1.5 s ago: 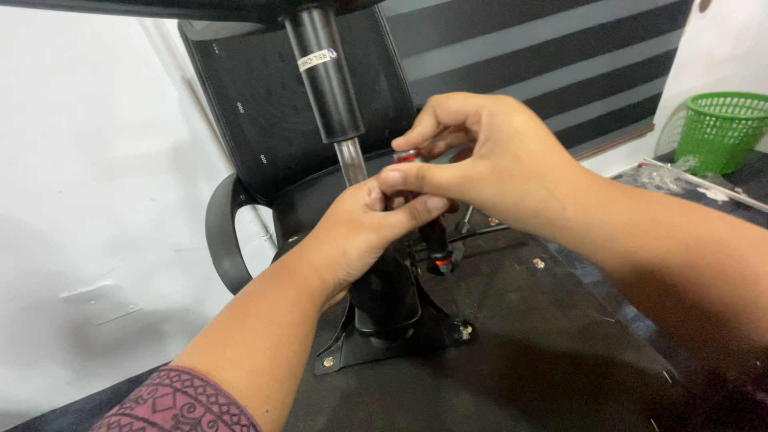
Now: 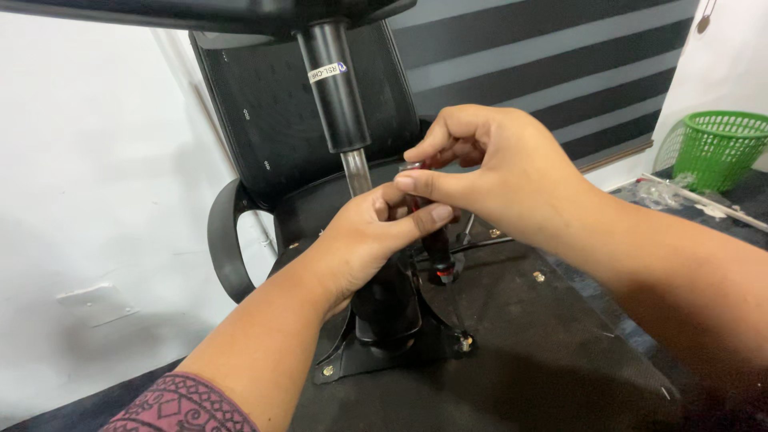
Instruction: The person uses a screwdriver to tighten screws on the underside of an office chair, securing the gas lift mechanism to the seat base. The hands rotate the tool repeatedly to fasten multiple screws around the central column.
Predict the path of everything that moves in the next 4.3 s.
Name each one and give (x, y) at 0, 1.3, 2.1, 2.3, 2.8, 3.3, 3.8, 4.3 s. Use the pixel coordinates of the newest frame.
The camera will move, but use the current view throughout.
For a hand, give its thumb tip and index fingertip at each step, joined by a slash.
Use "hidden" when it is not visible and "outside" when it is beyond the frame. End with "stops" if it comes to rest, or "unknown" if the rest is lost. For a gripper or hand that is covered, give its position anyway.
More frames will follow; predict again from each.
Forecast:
red and black screwdriver: (434, 240) (451, 235) (439, 240) stops
right hand: (413, 180)/(419, 171) (408, 171)/(419, 164) (413, 184)/(406, 172) (404, 190)/(412, 175) (410, 177)/(414, 171) (412, 166)/(407, 159) (417, 164)/(412, 168) (410, 157)/(414, 170)

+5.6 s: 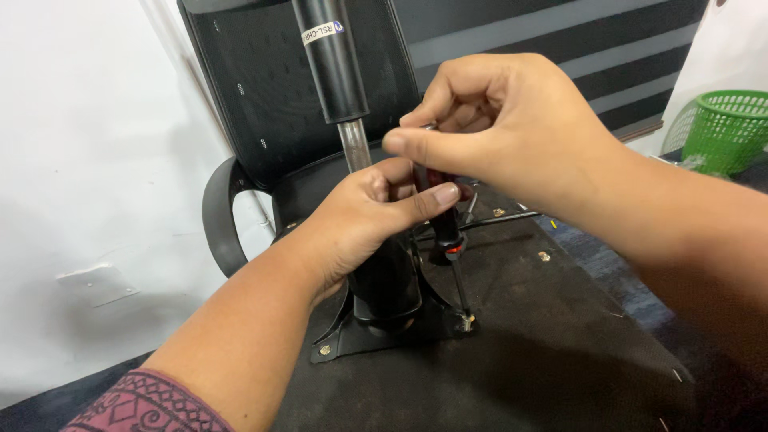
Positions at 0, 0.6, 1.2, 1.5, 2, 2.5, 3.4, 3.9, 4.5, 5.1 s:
left hand: (455, 192)/(458, 186) (455, 195)/(457, 181) (456, 189)/(458, 183) (456, 193)/(465, 180) (453, 182)/(457, 174) (470, 192)/(458, 190) (456, 208)/(444, 194) (437, 174)/(450, 180) (444, 183)/(449, 186) (450, 186)/(451, 186)
right hand: (410, 144)/(421, 145) (424, 132)/(425, 133) (416, 132)/(407, 135) (416, 144)/(413, 130) (430, 138)/(414, 125) (420, 144)/(416, 137) (410, 167)/(424, 135) (404, 154)/(417, 122) (406, 147)/(411, 143) (414, 146)/(423, 133)

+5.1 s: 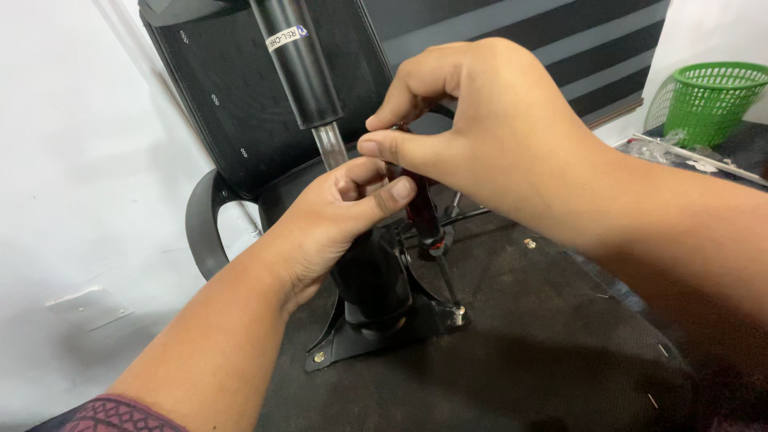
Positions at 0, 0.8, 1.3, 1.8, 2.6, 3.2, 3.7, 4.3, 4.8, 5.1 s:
left hand: (415, 183)/(422, 181) (407, 186)/(418, 183) (413, 173)/(424, 181) (408, 184)/(420, 181) (424, 207)/(425, 196) (427, 214)/(415, 202) (425, 212)/(424, 198) (427, 213)/(423, 204) (430, 214)/(423, 207) (430, 212)/(428, 195)
right hand: (373, 145)/(383, 131) (375, 154)/(379, 141) (351, 143)/(379, 145) (368, 142)/(394, 142) (370, 150)/(374, 135) (371, 155)/(365, 135) (371, 146)/(391, 132) (388, 143)/(378, 114) (396, 147)/(382, 137) (396, 140)/(370, 102)

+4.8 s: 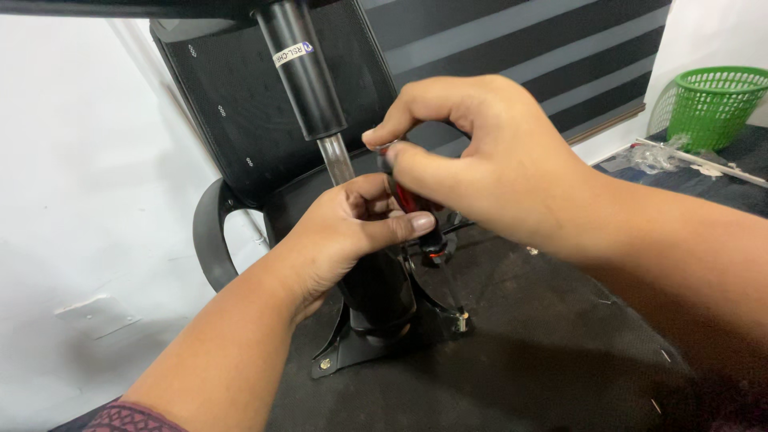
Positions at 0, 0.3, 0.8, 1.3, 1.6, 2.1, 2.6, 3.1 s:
right hand: (399, 157)/(385, 147) (399, 151)/(373, 114) (407, 161)/(382, 130) (401, 158)/(388, 132) (400, 154)/(393, 126) (396, 207)/(379, 140) (391, 209)/(373, 130) (373, 193)/(369, 144)

